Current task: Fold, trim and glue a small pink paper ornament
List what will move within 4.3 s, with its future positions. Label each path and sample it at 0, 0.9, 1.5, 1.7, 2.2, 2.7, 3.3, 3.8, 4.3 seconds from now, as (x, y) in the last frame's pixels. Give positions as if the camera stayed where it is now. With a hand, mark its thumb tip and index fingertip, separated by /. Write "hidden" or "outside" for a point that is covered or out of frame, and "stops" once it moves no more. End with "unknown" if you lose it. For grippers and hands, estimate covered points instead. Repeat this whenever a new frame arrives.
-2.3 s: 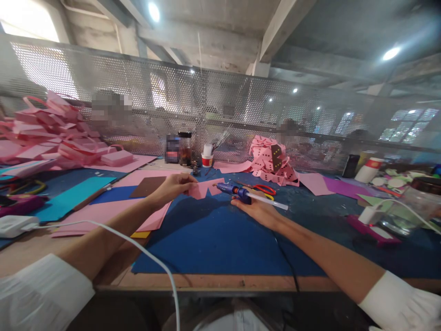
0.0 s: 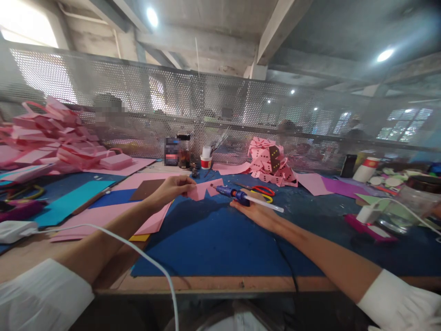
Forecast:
small pink paper cutout: (205, 188) (205, 188) (205, 188) (205, 188) (205, 188) (205, 188) (205, 188) (197, 172) (166, 158)
blue hot glue gun: (235, 194) (235, 194) (235, 195) (235, 195) (235, 194) (235, 193) (240, 185) (244, 180) (238, 185)
left hand: (199, 186)/(196, 189) (200, 187)/(197, 189) (200, 187)/(197, 189) (199, 187)/(197, 189) (199, 187)/(197, 189) (199, 187)/(197, 189) (199, 187)/(197, 189) (187, 177)/(184, 179) (160, 165)/(158, 167)
right hand: (233, 202)/(235, 202) (233, 202)/(237, 202) (233, 202)/(238, 203) (232, 202)/(238, 202) (233, 202)/(237, 201) (233, 201)/(238, 202) (233, 198)/(235, 201) (238, 195)/(239, 194) (232, 196)/(234, 196)

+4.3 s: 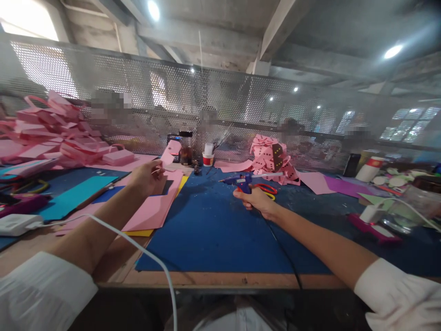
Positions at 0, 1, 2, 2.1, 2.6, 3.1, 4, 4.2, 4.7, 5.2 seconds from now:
small pink paper cutout: (169, 154) (164, 157) (197, 170) (199, 171) (206, 178) (208, 181) stops
blue hot glue gun: (240, 182) (211, 185) (242, 180) (243, 181) (244, 179) (240, 188) (237, 193) stops
left hand: (162, 161)/(160, 163) (155, 160)/(157, 163) (187, 173)/(186, 176) (190, 175)/(188, 177) (197, 180)/(194, 182) (199, 182)/(196, 185) stops
right hand: (234, 194)/(237, 193) (208, 196)/(214, 196) (236, 194)/(237, 195) (238, 195)/(239, 196) (240, 196)/(240, 196) (237, 198)/(239, 197) stops

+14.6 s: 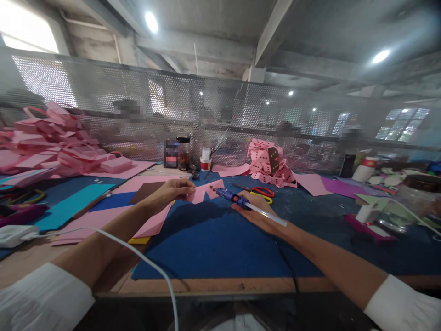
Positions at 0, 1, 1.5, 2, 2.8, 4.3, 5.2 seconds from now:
small pink paper cutout: (205, 189) (204, 188) (203, 188) (203, 188) (203, 188) (203, 187) (188, 174)
blue hot glue gun: (235, 198) (236, 193) (234, 197) (234, 198) (234, 198) (236, 195) (240, 190)
left hand: (197, 190)/(195, 192) (195, 191)/(193, 192) (193, 190)/(192, 190) (194, 189)/(193, 190) (194, 189)/(193, 191) (194, 188)/(192, 190) (180, 177)/(176, 182)

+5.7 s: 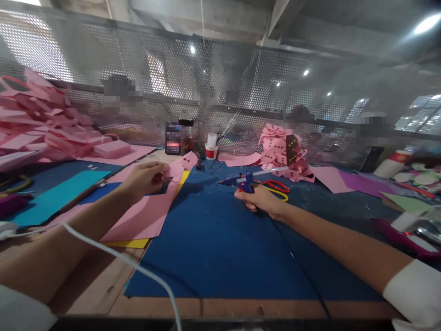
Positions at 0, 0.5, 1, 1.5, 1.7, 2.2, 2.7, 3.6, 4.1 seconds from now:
small pink paper cutout: (182, 165) (181, 164) (183, 164) (183, 164) (183, 164) (183, 164) (192, 170) (199, 175) (195, 171)
blue hot glue gun: (242, 182) (236, 182) (233, 183) (232, 183) (232, 183) (233, 181) (248, 176) (255, 178) hidden
left hand: (173, 168)/(167, 173) (170, 168)/(166, 172) (173, 168)/(170, 172) (174, 169)/(170, 173) (174, 169)/(170, 173) (174, 170)/(170, 173) (181, 173)/(179, 175) (187, 176)/(186, 181) (183, 173)/(183, 175)
right hand: (236, 195)/(238, 195) (231, 194)/(236, 195) (230, 195)/(234, 197) (229, 195)/(233, 197) (229, 195)/(233, 197) (229, 193)/(232, 194) (242, 191)/(243, 191) (252, 198)/(253, 199) unknown

